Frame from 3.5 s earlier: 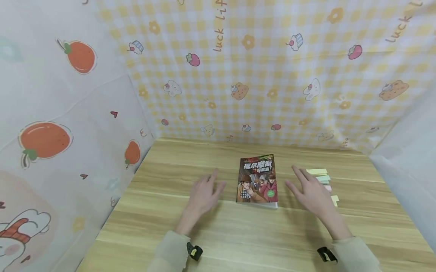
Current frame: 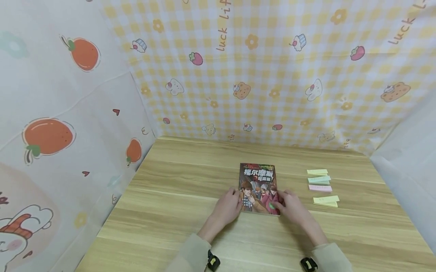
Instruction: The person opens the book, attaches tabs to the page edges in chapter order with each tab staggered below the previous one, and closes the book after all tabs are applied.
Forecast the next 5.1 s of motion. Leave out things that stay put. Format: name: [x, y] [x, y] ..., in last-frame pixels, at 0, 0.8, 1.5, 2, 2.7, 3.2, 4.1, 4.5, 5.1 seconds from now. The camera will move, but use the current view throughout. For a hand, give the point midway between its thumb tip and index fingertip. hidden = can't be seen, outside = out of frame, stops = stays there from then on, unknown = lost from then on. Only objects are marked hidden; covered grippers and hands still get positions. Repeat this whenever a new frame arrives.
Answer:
left hand: [239, 200] [251, 206] [252, 207] [250, 204] [248, 203] [249, 204] [252, 194] [250, 186] [234, 182]
right hand: [272, 202] [273, 200] [277, 193] [277, 193] [272, 195] [271, 188] [258, 181] [251, 180] [250, 183]

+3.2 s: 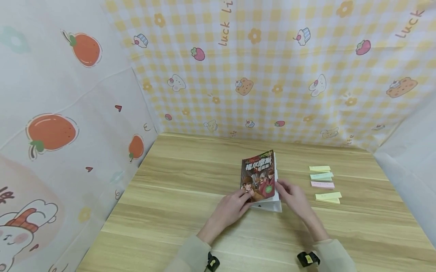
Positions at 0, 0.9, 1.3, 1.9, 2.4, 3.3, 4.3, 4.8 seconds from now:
paperback book with illustrated cover: [260, 181] [259, 181] [257, 182] [253, 182] [250, 182] [244, 181] stops
left hand: [251, 201] [254, 191] [252, 183] [236, 179] [227, 179] [215, 184] [214, 189] [215, 191]
right hand: [273, 185] [260, 178] [253, 177] [252, 180] [262, 183] [271, 192] [270, 202] [270, 202]

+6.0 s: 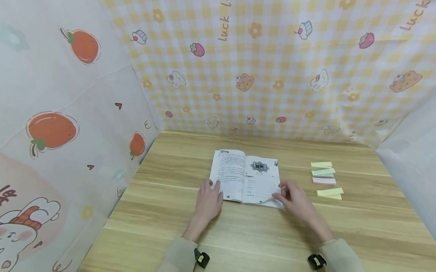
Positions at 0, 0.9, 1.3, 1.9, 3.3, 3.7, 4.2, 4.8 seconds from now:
left hand: [218, 188] [218, 189] [218, 188] [233, 188] [240, 184] [228, 179] [221, 177] [218, 183]
right hand: [275, 193] [276, 182] [271, 183] [265, 181] [246, 180] [245, 182] [248, 184] [251, 187]

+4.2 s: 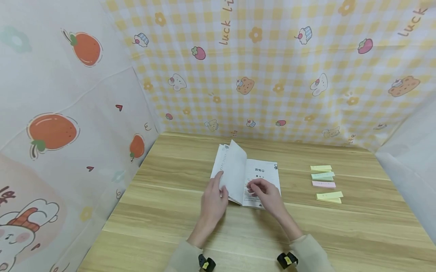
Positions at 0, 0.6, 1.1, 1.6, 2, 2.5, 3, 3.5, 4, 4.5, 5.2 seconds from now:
left hand: [221, 180] [218, 185] [214, 188] [213, 191] [215, 188] [223, 181] stops
right hand: [248, 186] [251, 190] [246, 190] [242, 190] [241, 190] [241, 190] [241, 188] [241, 181] [241, 167] stops

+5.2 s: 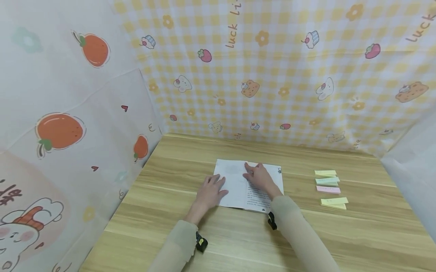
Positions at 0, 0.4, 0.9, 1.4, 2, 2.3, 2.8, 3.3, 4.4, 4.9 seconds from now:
right hand: [242, 169] [242, 173] [241, 179] [241, 185] [239, 193] [238, 197] [238, 201] [238, 203] [247, 192] [257, 180]

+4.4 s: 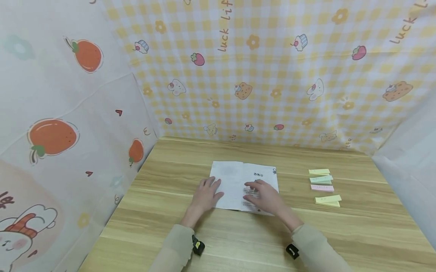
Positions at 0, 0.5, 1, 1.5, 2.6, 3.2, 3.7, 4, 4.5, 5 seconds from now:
right hand: [242, 192] [251, 181] [260, 172] [272, 162] [304, 158] [311, 162] [317, 169] [320, 173] stops

